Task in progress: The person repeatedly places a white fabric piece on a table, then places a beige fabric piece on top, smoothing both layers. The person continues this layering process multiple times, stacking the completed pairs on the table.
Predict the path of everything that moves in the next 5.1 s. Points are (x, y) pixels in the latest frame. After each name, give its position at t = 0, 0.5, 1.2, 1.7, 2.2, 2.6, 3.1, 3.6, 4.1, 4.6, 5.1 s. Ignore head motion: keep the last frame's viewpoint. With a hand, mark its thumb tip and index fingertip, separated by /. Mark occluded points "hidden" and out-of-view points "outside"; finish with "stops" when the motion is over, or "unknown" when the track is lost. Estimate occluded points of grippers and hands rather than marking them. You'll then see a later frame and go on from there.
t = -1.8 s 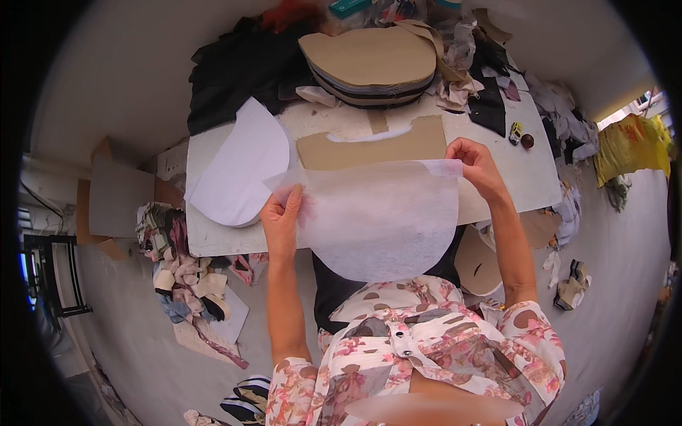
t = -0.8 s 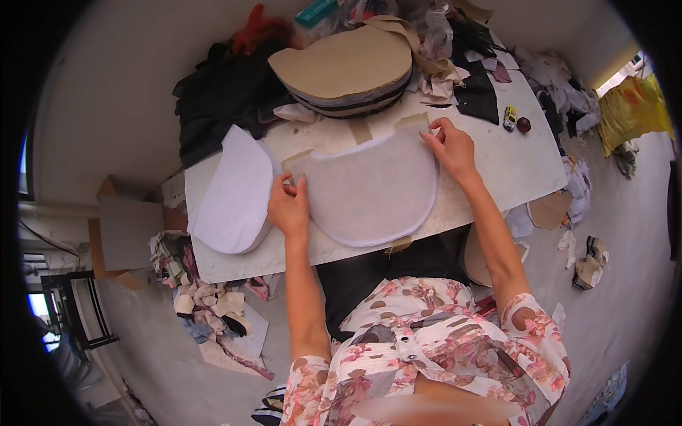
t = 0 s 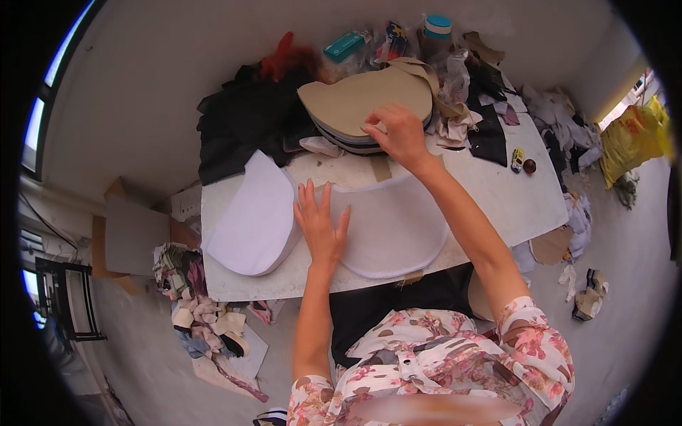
beige fabric piece: (364, 101) (361, 121) (349, 170) (382, 238) (386, 227) (387, 227) (379, 231) stops
left hand: (348, 210)/(329, 186) (319, 153)/(335, 151) (271, 182)/(272, 176) (279, 221)/(290, 211) (316, 197)/(316, 204) (324, 197)/(311, 201) (354, 216)/(340, 190) (355, 215)/(337, 190) (320, 238)/(309, 226) stops
right hand: (368, 133)/(373, 124) (365, 159)/(364, 155) (430, 129)/(425, 121) (469, 173)/(455, 167) (440, 170)/(439, 170) (433, 172)/(443, 169) (393, 231)/(387, 193) (399, 204)/(396, 180) outside outside outside

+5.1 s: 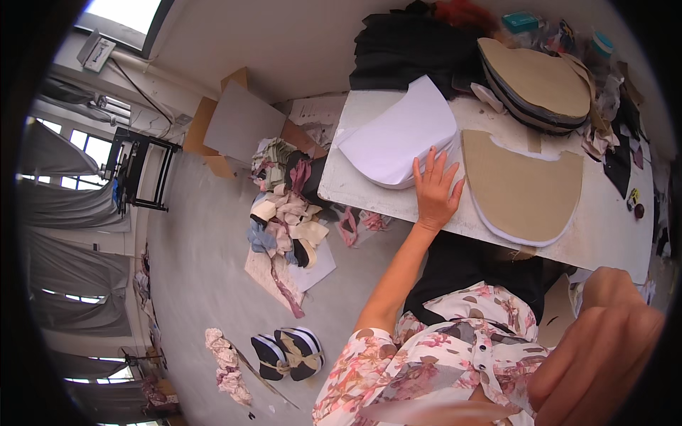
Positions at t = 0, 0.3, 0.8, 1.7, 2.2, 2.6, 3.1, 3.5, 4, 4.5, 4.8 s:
thin white fabric piece: (403, 136) (403, 136) (404, 126) (485, 92) (471, 188) (471, 214) (519, 223) (518, 201) stops
left hand: (460, 182)/(456, 166) (462, 183)/(460, 167) (363, 182)/(358, 175) (362, 164)/(346, 152) (432, 194)/(445, 169) (434, 198)/(436, 189) (453, 167)/(455, 167) (466, 148)/(462, 150) (462, 148)/(460, 138) (462, 146)/(456, 137) (463, 151)/(455, 134)

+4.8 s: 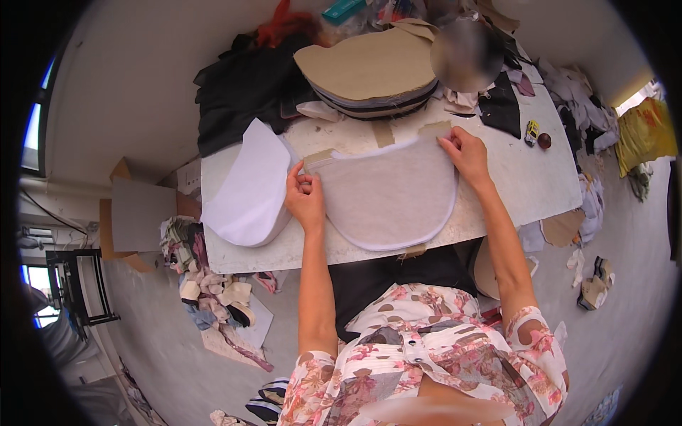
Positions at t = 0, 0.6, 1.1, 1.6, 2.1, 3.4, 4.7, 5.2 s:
left hand: (315, 176)/(301, 163) (323, 181)/(315, 163) (370, 198)/(350, 163) (323, 168)/(317, 160) (323, 168)/(322, 159) (319, 158)/(318, 152) (360, 195)/(343, 159) (334, 178)/(314, 152)
right hand: (440, 140)/(450, 142) (438, 141)/(449, 125) (409, 192)/(406, 156) (414, 192)/(409, 157) (352, 229)/(336, 199) (354, 228)/(336, 199) (414, 211)/(410, 173) (370, 98)/(375, 89)

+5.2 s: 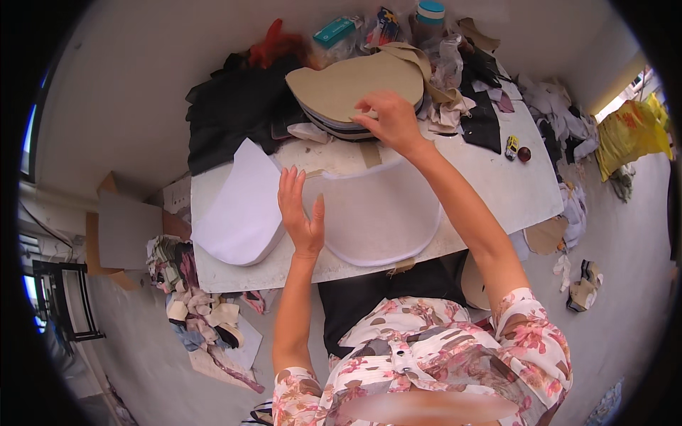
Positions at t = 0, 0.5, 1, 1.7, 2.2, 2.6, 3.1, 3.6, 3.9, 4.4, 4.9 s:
beige fabric piece: (354, 87) (352, 105) (357, 159) (323, 177) (350, 186) (374, 215) stops
thin white fabric piece: (241, 208) (241, 208) (241, 208) (241, 208) (241, 208) (241, 208) (241, 208) (241, 208) (241, 208) (241, 208) (212, 223)
left hand: (325, 198)/(306, 172) (307, 139)/(331, 137) (300, 142)/(295, 129) (275, 167)/(279, 148) (239, 186)/(245, 178) (262, 207)/(271, 194) (306, 187)/(307, 198) (310, 188)/(300, 195) (311, 193)/(289, 183) (355, 217)/(335, 185) (246, 259)/(249, 252)
right hand: (359, 120)/(364, 112) (365, 141)/(365, 139) (388, 112)/(379, 111) (362, 150)/(358, 141) (438, 133)/(424, 120) (467, 151)/(451, 145) (432, 156)/(432, 159) (425, 158)/(436, 158) (422, 159)/(435, 145) (398, 202)/(399, 167) (251, 241)/(252, 227)

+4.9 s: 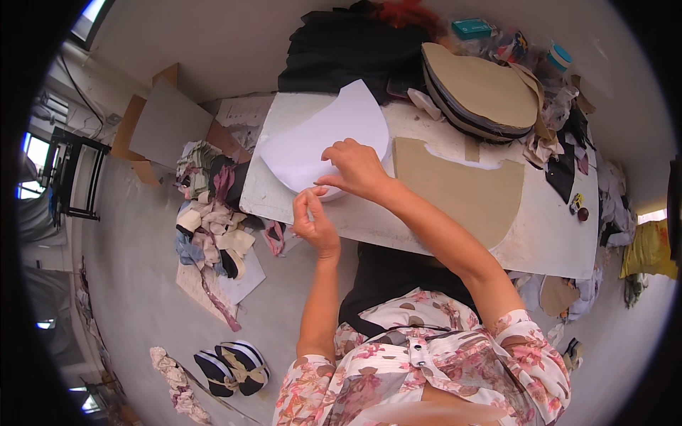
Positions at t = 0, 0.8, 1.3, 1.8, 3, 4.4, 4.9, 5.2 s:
thin white fabric piece: (325, 136) (338, 135) (368, 202) (351, 234) (458, 239) (465, 206) stops
left hand: (315, 194)/(320, 188) (289, 174)/(272, 161) (321, 248)/(367, 216) (330, 272)/(323, 264) (389, 190)/(386, 184) (427, 189)/(421, 156) (431, 169)/(421, 143) (427, 125)/(436, 129)
right hand: (326, 178)/(334, 164) (400, 100)/(393, 109) (407, 252)/(411, 249) (353, 149)/(348, 142) (517, 209)/(521, 202) (477, 196)/(488, 167) (472, 112)/(478, 107) (475, 107)/(475, 108)

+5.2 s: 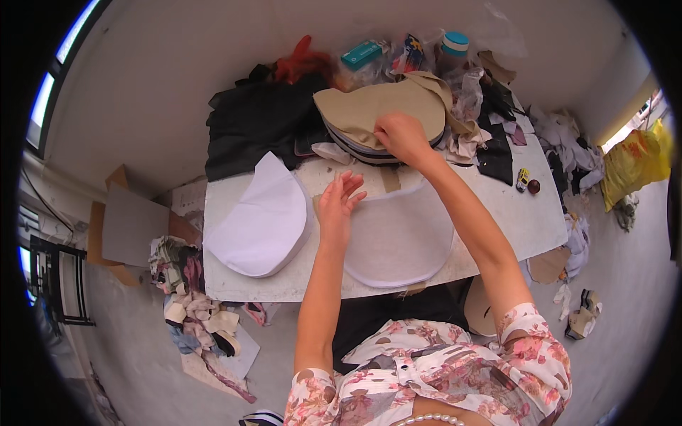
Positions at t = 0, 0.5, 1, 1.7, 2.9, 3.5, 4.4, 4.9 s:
beige fabric piece: (378, 113) (378, 178) (378, 182) (392, 240) stops
thin white fabric piece: (261, 222) (261, 222) (261, 222) (261, 222) (261, 222) (260, 220) (315, 140) (366, 206)
left hand: (336, 175)/(350, 173) (349, 155)/(345, 149) (286, 177)/(294, 172) (309, 207)/(318, 207) (372, 238)/(356, 204) (296, 260)/(290, 250) (239, 254)/(221, 247) (308, 277)/(365, 254)
right hand: (380, 137)/(381, 137) (376, 148)/(369, 146) (460, 138)/(452, 134) (451, 183)/(444, 183) (417, 214)/(422, 181) (294, 235)/(295, 228) (321, 116)/(315, 123) (373, 252)/(372, 247)

